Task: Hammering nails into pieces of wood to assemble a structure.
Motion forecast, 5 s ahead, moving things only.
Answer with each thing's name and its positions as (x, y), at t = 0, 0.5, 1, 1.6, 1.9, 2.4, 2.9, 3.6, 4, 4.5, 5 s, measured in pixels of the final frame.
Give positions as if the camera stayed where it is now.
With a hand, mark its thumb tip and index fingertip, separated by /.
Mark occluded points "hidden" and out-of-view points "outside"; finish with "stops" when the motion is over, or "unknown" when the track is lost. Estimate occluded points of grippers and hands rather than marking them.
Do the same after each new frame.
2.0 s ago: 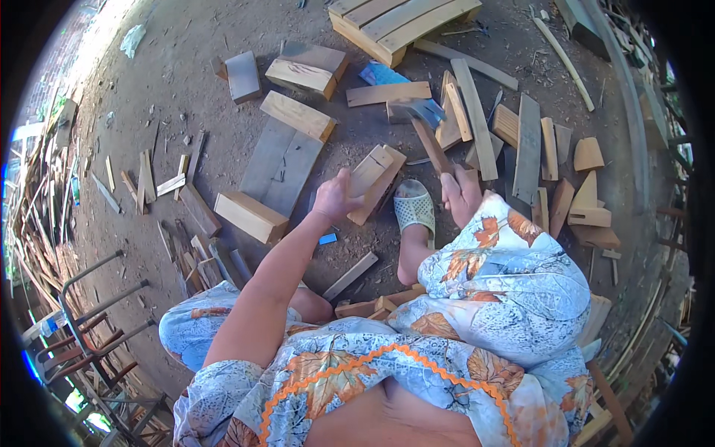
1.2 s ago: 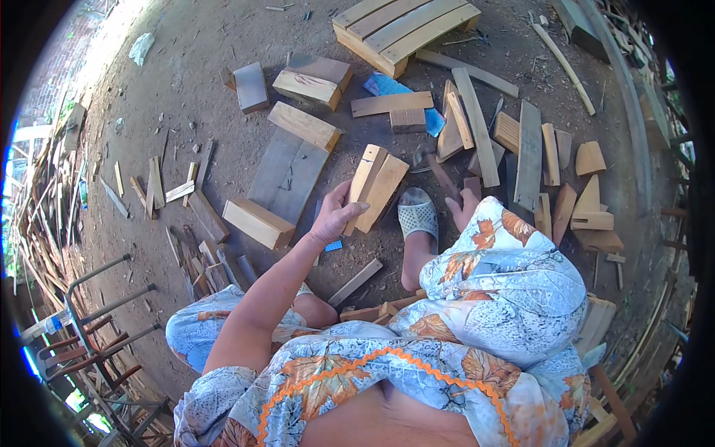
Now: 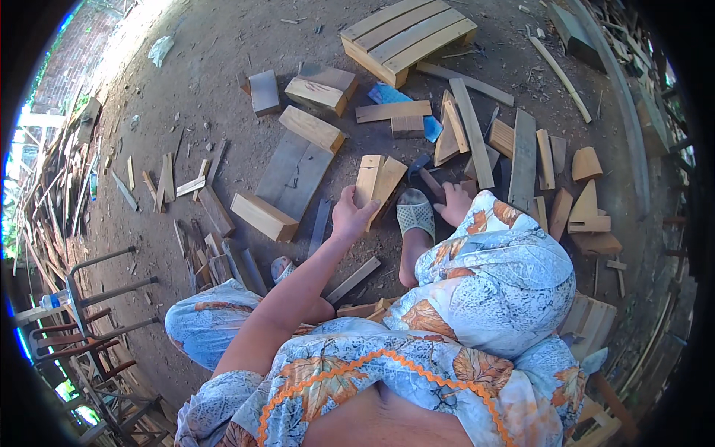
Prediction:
claw hammer with wooden handle: (431, 182) (438, 185) (410, 173) (398, 168) (394, 164) (389, 155) (418, 161) (436, 189) stops
short flat pale wooden slat: (366, 187) (373, 194) (378, 195) (378, 198) (378, 198) (377, 198) (378, 198) (351, 205) (356, 212) (369, 213) (361, 205)
left hand: (376, 204)/(352, 187) (388, 214)/(358, 191) (397, 216)/(358, 188) (394, 219)/(363, 194) (395, 217)/(364, 194) (393, 218)/(364, 196) (396, 218)/(366, 196) (352, 227)/(366, 185) (359, 252)/(365, 189) (360, 213)/(370, 210) (356, 210)/(358, 207)
right hand: (440, 204)/(446, 187) (449, 207)/(458, 195) (423, 191)/(423, 179) (411, 186)/(411, 171) (410, 181)/(410, 166) (408, 177)/(406, 157) (426, 182)/(427, 166) (468, 155)/(466, 137) (498, 150)/(483, 126) (446, 211)/(447, 198) (446, 211)/(452, 203)

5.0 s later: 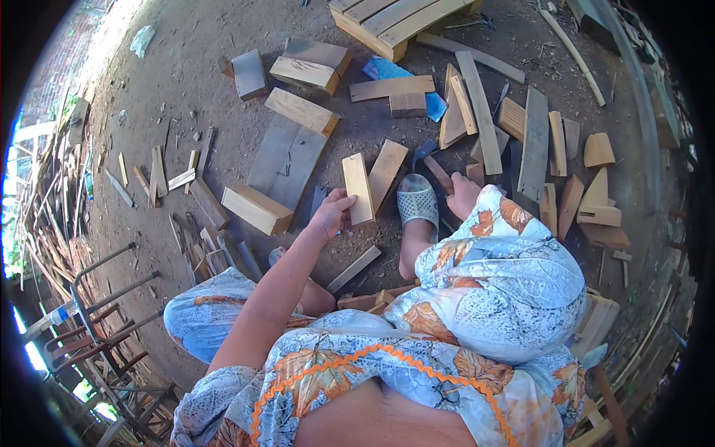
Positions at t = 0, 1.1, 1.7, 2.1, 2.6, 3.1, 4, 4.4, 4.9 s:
claw hammer with wooden handle: (438, 172) (429, 155) (418, 163) (414, 172) (414, 172) (430, 154) (431, 158) (448, 141) (448, 146)
left hand: (353, 196)/(356, 191) (372, 207)/(351, 190) (372, 207)/(349, 196) (371, 208)/(347, 197) (369, 210)/(345, 199) (370, 213)/(344, 201) (368, 216)/(343, 204) (371, 215)/(347, 205) (369, 208)/(350, 185)
right hand: (450, 194)/(456, 185) (442, 169)/(433, 165) (433, 177)/(424, 176) (432, 179)/(423, 180) (428, 180)/(419, 177) (439, 174)/(431, 171) (438, 183)/(430, 178) (452, 170)/(449, 155) (454, 173)/(457, 152)

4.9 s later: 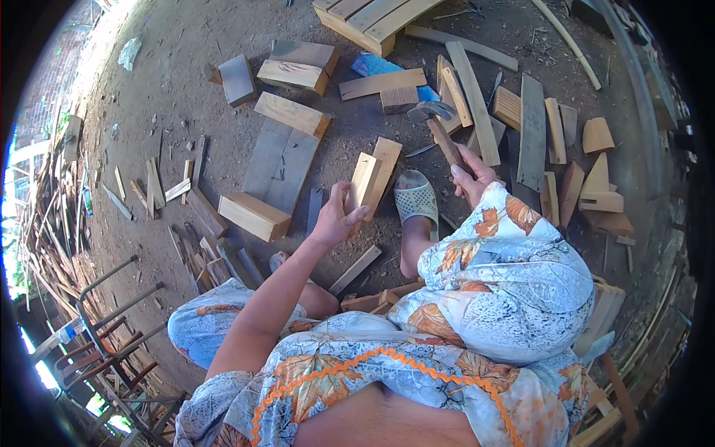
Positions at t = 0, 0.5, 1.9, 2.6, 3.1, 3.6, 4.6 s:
claw hammer with wooden handle: (444, 140) (436, 152) (391, 163) (446, 179) (446, 179) hidden hidden
short flat pale wooden slat: (361, 187) (367, 193) (365, 192) (327, 198) (326, 207) (318, 216) (351, 154)
left hand: (366, 208)/(346, 185) (353, 188)/(372, 198) (358, 194)/(367, 207) (322, 198)/(339, 205) (347, 218)/(344, 203) (351, 223)/(347, 200) (286, 161)/(300, 159)
right hand: (451, 168)/(453, 145) (448, 169)/(445, 146) (410, 173)/(404, 158) (462, 195)/(465, 182) (508, 157)/(492, 120) (361, 225)/(354, 199) (385, 149)/(376, 142)

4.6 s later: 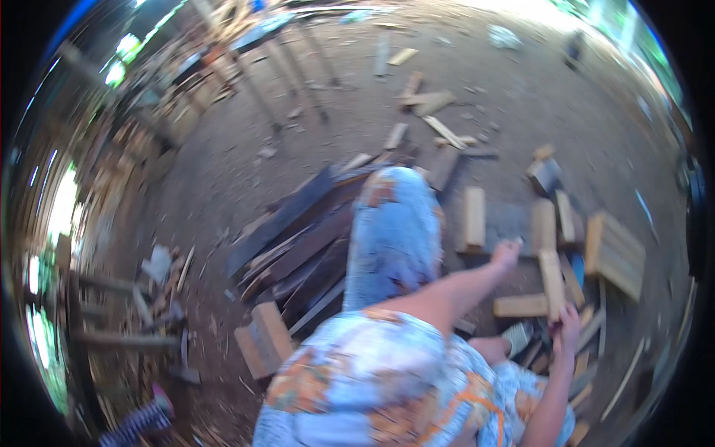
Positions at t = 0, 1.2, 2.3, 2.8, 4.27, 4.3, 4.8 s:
short flat pale wooden slat: (552, 284) (515, 293) (507, 295) (522, 278) stops
small metal nail: hidden hidden hidden (510, 235) (541, 297) stops
left hand: (515, 235)/(514, 243) (492, 291)/(486, 292) (500, 302)/(486, 298) (499, 276)/(492, 272) (538, 293)/(535, 299) stops
right hand: (558, 302)/(557, 295) (522, 306)/(529, 299) (508, 244)/(507, 239) (508, 238)/(510, 239) (547, 296)/(546, 294) (547, 297)/(546, 295) (547, 300)/(545, 304)

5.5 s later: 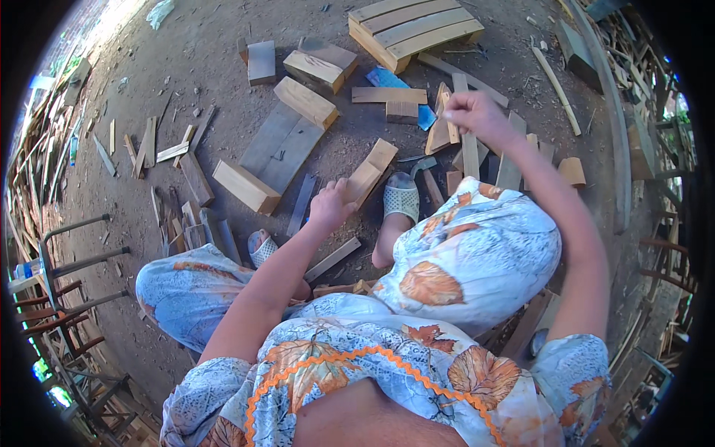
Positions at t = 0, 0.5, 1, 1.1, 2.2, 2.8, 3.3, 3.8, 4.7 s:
claw hammer with wooden handle: (431, 186) (431, 186) (431, 186) (431, 186) (426, 190) (443, 192) (411, 180) stops
small metal nail: (444, 114) (381, 160) (380, 158) (381, 158) (385, 156) (386, 157) (384, 158) (385, 157) hidden
left hand: (352, 207)/(342, 184) (344, 198)/(337, 169) (379, 191)/(373, 158) (382, 192)/(374, 158) (387, 195)/(376, 155) (377, 189)/(374, 157) stops
right hand: (442, 121)/(446, 124) (383, 166)/(385, 163) (384, 162)/(386, 156) (386, 161)/(387, 155) (416, 179)/(422, 162) (452, 191)/(460, 174) (415, 185)/(417, 169) stops

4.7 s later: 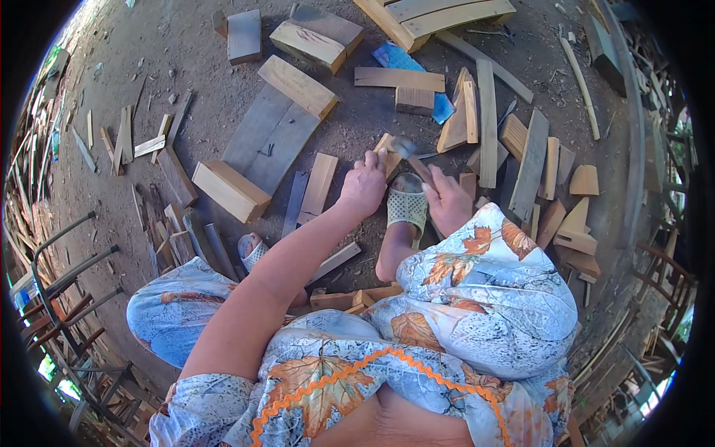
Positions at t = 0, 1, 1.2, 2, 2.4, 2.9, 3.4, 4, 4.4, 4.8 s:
claw hammer with wooden handle: (420, 169) (418, 170) (424, 165) (431, 160) (422, 172) (424, 173) (422, 167) (418, 170) (418, 173) (453, 183)
right hand: (427, 189)/(432, 166) (427, 188)/(430, 169) (428, 186)/(433, 165) (436, 183)/(440, 164) (427, 191)/(432, 171) (430, 190)/(434, 170) (428, 185)/(432, 166) (428, 188)/(432, 166) (427, 189)/(432, 170) (457, 200)/(465, 186)

